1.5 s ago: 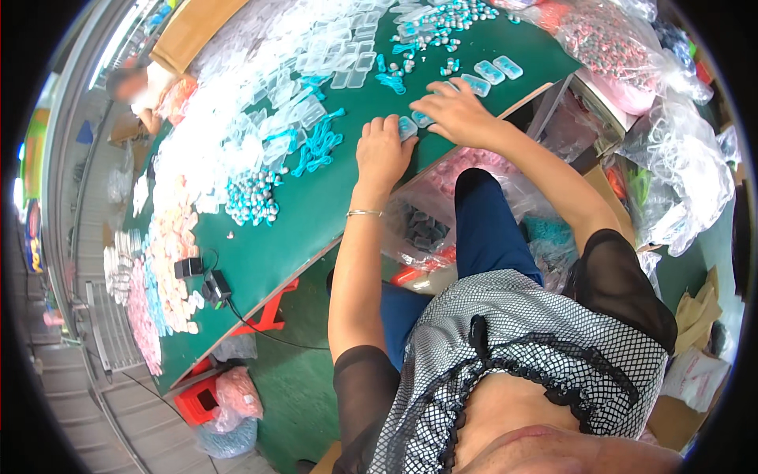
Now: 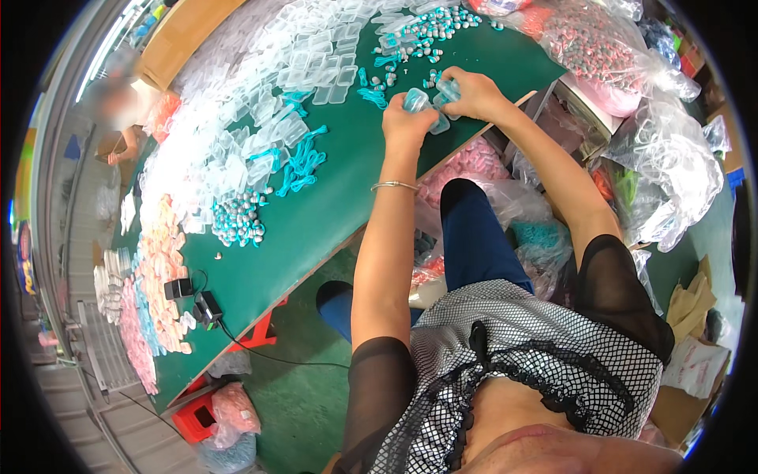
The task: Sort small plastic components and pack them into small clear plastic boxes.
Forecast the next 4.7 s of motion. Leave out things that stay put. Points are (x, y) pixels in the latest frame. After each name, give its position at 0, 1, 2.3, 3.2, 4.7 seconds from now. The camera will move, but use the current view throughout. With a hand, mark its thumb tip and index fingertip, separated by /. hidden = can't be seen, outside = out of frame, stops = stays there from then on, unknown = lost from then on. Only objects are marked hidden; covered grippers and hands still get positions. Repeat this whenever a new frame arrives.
stack of filled clear plastic boxes: (418, 103) (379, 261) hidden hidden hidden
stack of filled clear plastic boxes: (447, 91) (408, 233) hidden hidden hidden
bunch of empty clear plastic boxes: (400, 24) (400, 24) (400, 24) (406, 9) (353, 46)
left hand: (434, 113)/(413, 96) (393, 260)/(371, 241) (441, 168)/(442, 158) (469, 138)/(463, 123) (467, 135)/(462, 123)
right hand: (448, 110)/(446, 78) (403, 250)/(389, 218) (461, 150)/(450, 146) outside (433, 23)/(442, 23)

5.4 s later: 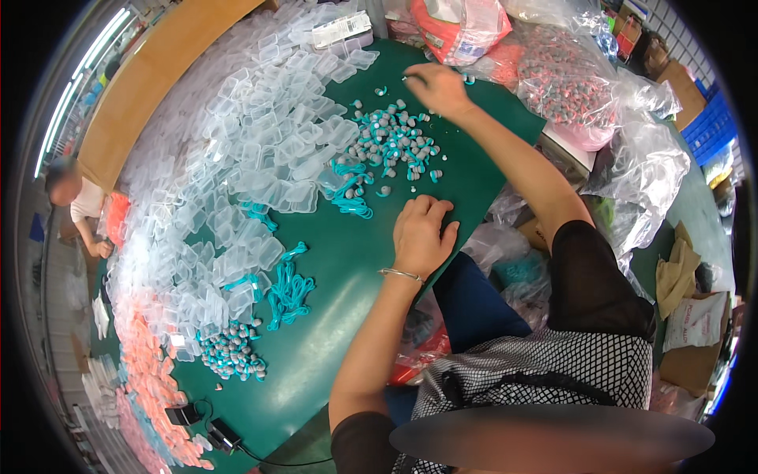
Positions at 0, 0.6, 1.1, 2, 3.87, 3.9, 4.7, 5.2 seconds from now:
bunch of empty clear plastic boxes: (310, 124) (310, 124) (310, 124) (308, 126) (282, 276) stops
clear hinged plastic box: hidden hidden hidden hidden (289, 326) (289, 326) (329, 351) (328, 361)
clear hinged plastic box: hidden hidden hidden hidden (253, 336) (260, 344) (297, 394) (296, 394)
coiled teal cord: hidden hidden hidden hidden (286, 318) (289, 320) (310, 345) (337, 353)
left hand: (452, 225)/(448, 209) (456, 221)/(452, 207) (447, 223)/(446, 209) (464, 235)/(456, 224) (265, 336)/(259, 336) (271, 345)/(265, 345) (326, 381)/(311, 380) (336, 368)/(327, 366)
right hand: (405, 88)/(406, 74) (425, 80)/(429, 71) (386, 130)/(384, 121) (303, 88)/(306, 84) (282, 312)/(277, 309) (289, 316)/(283, 313) (333, 325)/(315, 330) (358, 342)/(345, 339)

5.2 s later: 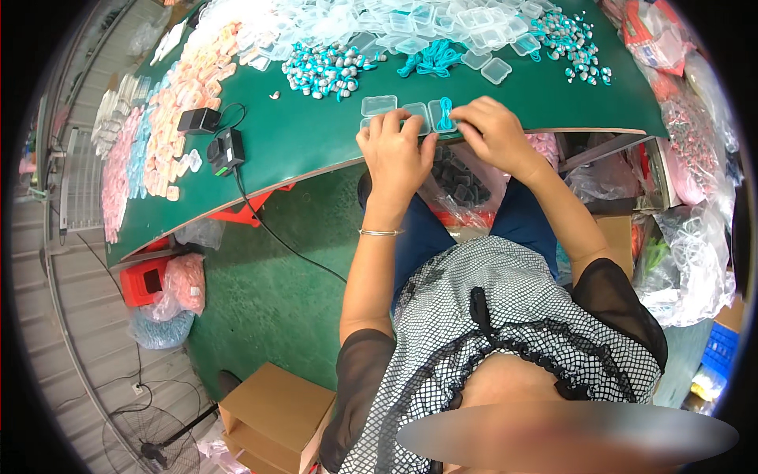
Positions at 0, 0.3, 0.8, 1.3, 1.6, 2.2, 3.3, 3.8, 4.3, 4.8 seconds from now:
clear hinged plastic box: (428, 117) (437, 115) (450, 112) stops
teal and grey earplug: hidden hidden hidden hidden (334, 95) (338, 118) (449, 123) (447, 122) (454, 123) hidden
teal and grey earplug: hidden hidden hidden hidden hidden (565, 73) (463, 120) stops
left hand: (424, 134)/(419, 125) (425, 130)/(426, 126) (430, 113)/(436, 108) (367, 95)/(359, 85) (336, 101)/(330, 99) (339, 122)/(331, 113) (447, 128)/(446, 125) stops
right hand: (462, 127)/(456, 114) (463, 114)/(452, 104) (462, 117)/(461, 112) (469, 115)/(467, 108) (504, 106)/(502, 100) (570, 74)/(564, 67) (474, 129)/(470, 120) (468, 121)/(468, 113) (474, 126)/(472, 118) (470, 130)/(468, 123)

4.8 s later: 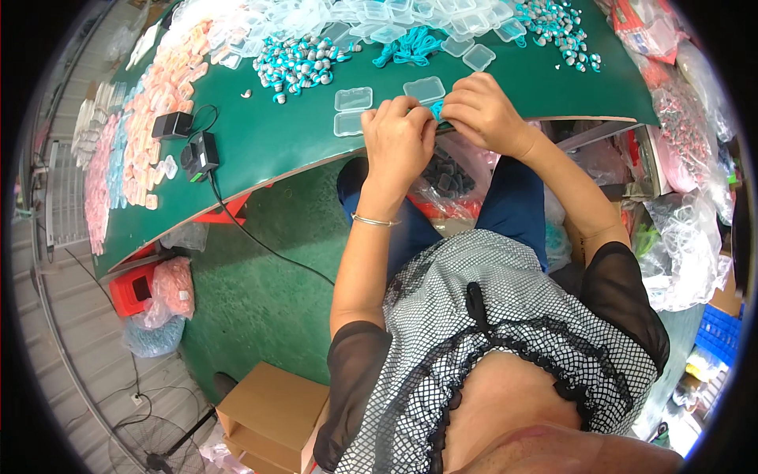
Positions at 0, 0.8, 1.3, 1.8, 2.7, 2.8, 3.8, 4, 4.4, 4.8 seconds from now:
clear hinged plastic box: (428, 101) (436, 111) (445, 116) hidden hidden hidden hidden hidden hidden hidden
clear hinged plastic box: (469, 51) (469, 51) (469, 51) (466, 71) (460, 89) (461, 90) (458, 96) stops
teal and grey earplug: hidden hidden hidden hidden (325, 75) (325, 73) hidden hidden (433, 97) (459, 104)
teal and grey earplug: hidden hidden hidden hidden hidden hidden (539, 39) (536, 42) (469, 98) (465, 104)
left hand: (431, 123)/(428, 118) (434, 124)/(420, 90) (446, 130)/(436, 114) (452, 178)/(452, 163) (329, 85)/(324, 73) (327, 82)/(322, 71) (384, 93)/(386, 89) (405, 107)/(408, 101) (430, 102)/(427, 95) (456, 112)/(454, 102)
right hand: (452, 120)/(449, 114) (448, 111)/(442, 89) (458, 113)/(449, 99) (476, 95)/(470, 88) (476, 91)/(471, 83) (475, 93)/(471, 84) (540, 43)/(540, 37) (539, 45)/(541, 41) (480, 105)/(483, 98) (472, 110)/(474, 104)

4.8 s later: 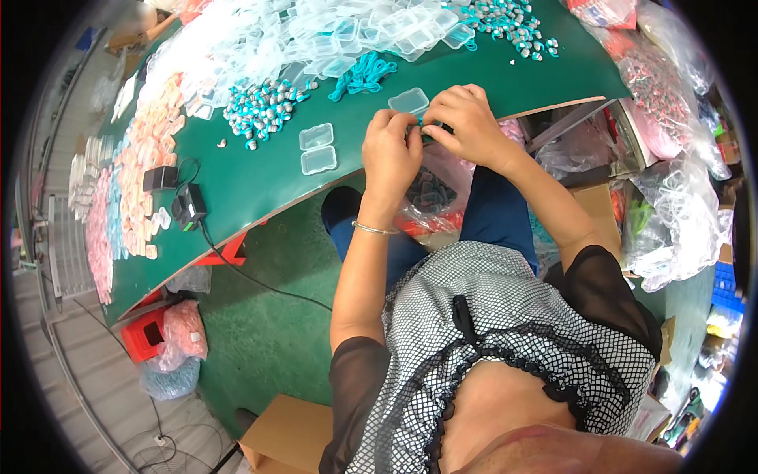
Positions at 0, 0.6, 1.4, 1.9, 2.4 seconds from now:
coiled teal cord: (470, 44) (470, 41) (422, 122) stops
left hand: (417, 131)/(413, 121) (425, 140)/(409, 115) (425, 142)/(410, 116) (426, 143)/(420, 120) (424, 143)/(425, 131)
right hand: (432, 125)/(433, 119) (472, 47)/(476, 33) (439, 114)/(429, 109) (441, 124)/(435, 118) (439, 124)/(435, 119)

